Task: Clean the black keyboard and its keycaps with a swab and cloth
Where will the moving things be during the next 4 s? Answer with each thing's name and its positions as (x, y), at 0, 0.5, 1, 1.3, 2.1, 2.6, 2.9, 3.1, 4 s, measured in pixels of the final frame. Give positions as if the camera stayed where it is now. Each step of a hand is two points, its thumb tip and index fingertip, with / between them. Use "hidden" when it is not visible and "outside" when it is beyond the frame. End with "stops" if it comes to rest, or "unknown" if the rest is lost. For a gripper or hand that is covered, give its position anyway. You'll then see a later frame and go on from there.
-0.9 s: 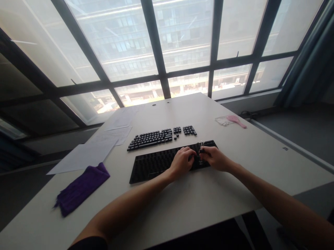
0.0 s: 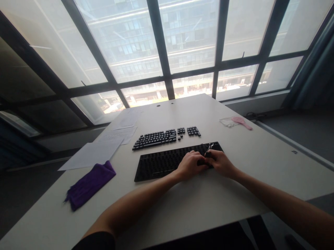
small black keycap: hidden (202, 157) (205, 158) (205, 158) (182, 139) stops
left hand: (207, 166)/(206, 163) (206, 164)/(204, 155) (205, 163)/(207, 160) (207, 166)/(210, 164) (183, 140)/(184, 140) (182, 138)/(182, 136) (196, 149)/(197, 149) (205, 158)/(208, 157) (212, 166)/(209, 164)
right hand: (206, 157)/(207, 160) (206, 156)/(207, 158) (207, 153)/(210, 156) (206, 154)/(208, 155) (206, 153)/(208, 156) (207, 151)/(209, 154) (210, 149)/(212, 155) (208, 153)/(211, 157) (210, 160)/(208, 162)

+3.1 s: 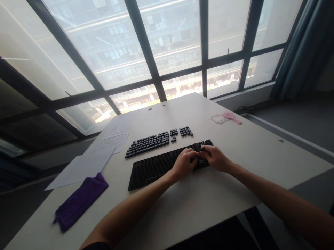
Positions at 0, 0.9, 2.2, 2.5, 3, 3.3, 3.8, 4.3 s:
black-handled wire keycap puller: (201, 148) (202, 153) (206, 144) (205, 144) (205, 144) (206, 143) (209, 141) (211, 145)
small black keycap: hidden hidden (194, 150) (178, 137) stops
left hand: (198, 158)/(201, 157) (205, 165)/(203, 163) (193, 150)/(194, 147) (178, 137)/(179, 136) (179, 139)/(178, 138) (178, 139)/(179, 137) (176, 136)/(178, 133) (204, 154)/(209, 155)
right hand: (200, 153)/(203, 156) (202, 159)/(202, 161) (202, 148)/(203, 150) (201, 148)/(203, 151) (202, 148)/(203, 151) (202, 148)/(203, 151) (203, 144)/(205, 145) (208, 149)/(210, 154)

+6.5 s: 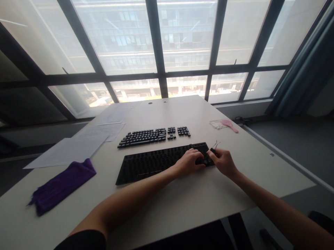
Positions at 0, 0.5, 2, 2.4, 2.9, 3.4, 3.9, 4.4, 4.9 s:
black keycap: hidden hidden hidden (203, 156) (198, 148) (200, 154) (199, 153) (184, 135) (183, 136)
left hand: (205, 167)/(204, 161) (207, 169)/(205, 159) (207, 167)/(204, 162) (208, 163)/(206, 155) (200, 152)/(199, 145) (202, 158)/(202, 153) (198, 155)/(199, 155) (183, 137)/(184, 135) (182, 137)/(182, 136)
right hand: (209, 151)/(213, 159) (209, 155)/(209, 157) (206, 152)/(207, 156) (209, 150)/(209, 153) (208, 151)/(205, 148) (207, 153)/(205, 153) (209, 152)/(207, 152) (210, 150)/(209, 151) (213, 147)/(211, 150)

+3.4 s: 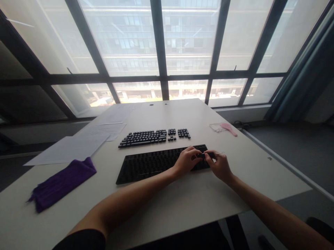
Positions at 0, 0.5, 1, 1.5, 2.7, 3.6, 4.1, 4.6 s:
black-handled wire keycap puller: (211, 155) (212, 155) (215, 152) (217, 151) (211, 157) (216, 154) (215, 154) (212, 155)
black keycap: (199, 156) (199, 154) (184, 137) stops
left hand: (202, 160)/(202, 155) (197, 156)/(198, 156) (183, 138)/(184, 137) (182, 139)/(182, 138) (206, 164)/(208, 162) (208, 161)/(208, 157) (207, 163)/(207, 158) (209, 167)/(204, 161)
right hand: (206, 155)/(204, 155) (208, 154)/(206, 154) (209, 152)/(208, 153) (212, 149)/(210, 152) (209, 159)/(209, 163) (211, 155)/(210, 156) (210, 155)/(208, 157) (208, 157)/(207, 160)

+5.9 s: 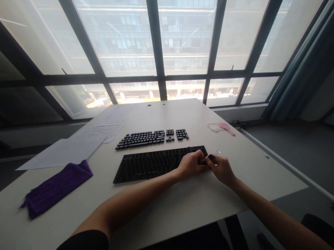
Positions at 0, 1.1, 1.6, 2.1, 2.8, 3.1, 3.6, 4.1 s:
left hand: (207, 169)/(202, 161) (206, 162)/(202, 157) (206, 163)/(202, 157) (205, 164)/(202, 158) (204, 159)/(203, 156) (203, 160)/(206, 151) (202, 158)/(205, 153) (204, 159)/(203, 157)
right hand: (206, 159)/(206, 163) (207, 155)/(206, 157) stops

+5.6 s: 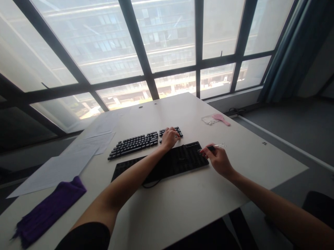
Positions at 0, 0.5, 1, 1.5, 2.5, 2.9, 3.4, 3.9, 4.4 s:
black-handled wire keycap puller: (211, 148) (211, 149) (199, 152) (157, 164) (198, 120) (217, 120) (216, 124) (217, 123) hidden
left hand: (180, 138)/(180, 138) (175, 134)/(175, 134) (139, 157)/(142, 155) (147, 176)/(149, 174) (145, 172)/(146, 162) stops
right hand: (204, 148)/(203, 152) (203, 149)/(203, 152) (191, 155)/(195, 153) (148, 170)/(152, 167) (196, 120)/(196, 120) (218, 120)/(219, 120) (217, 126)/(219, 124) (220, 125)/(220, 123) (212, 123)/(211, 122)

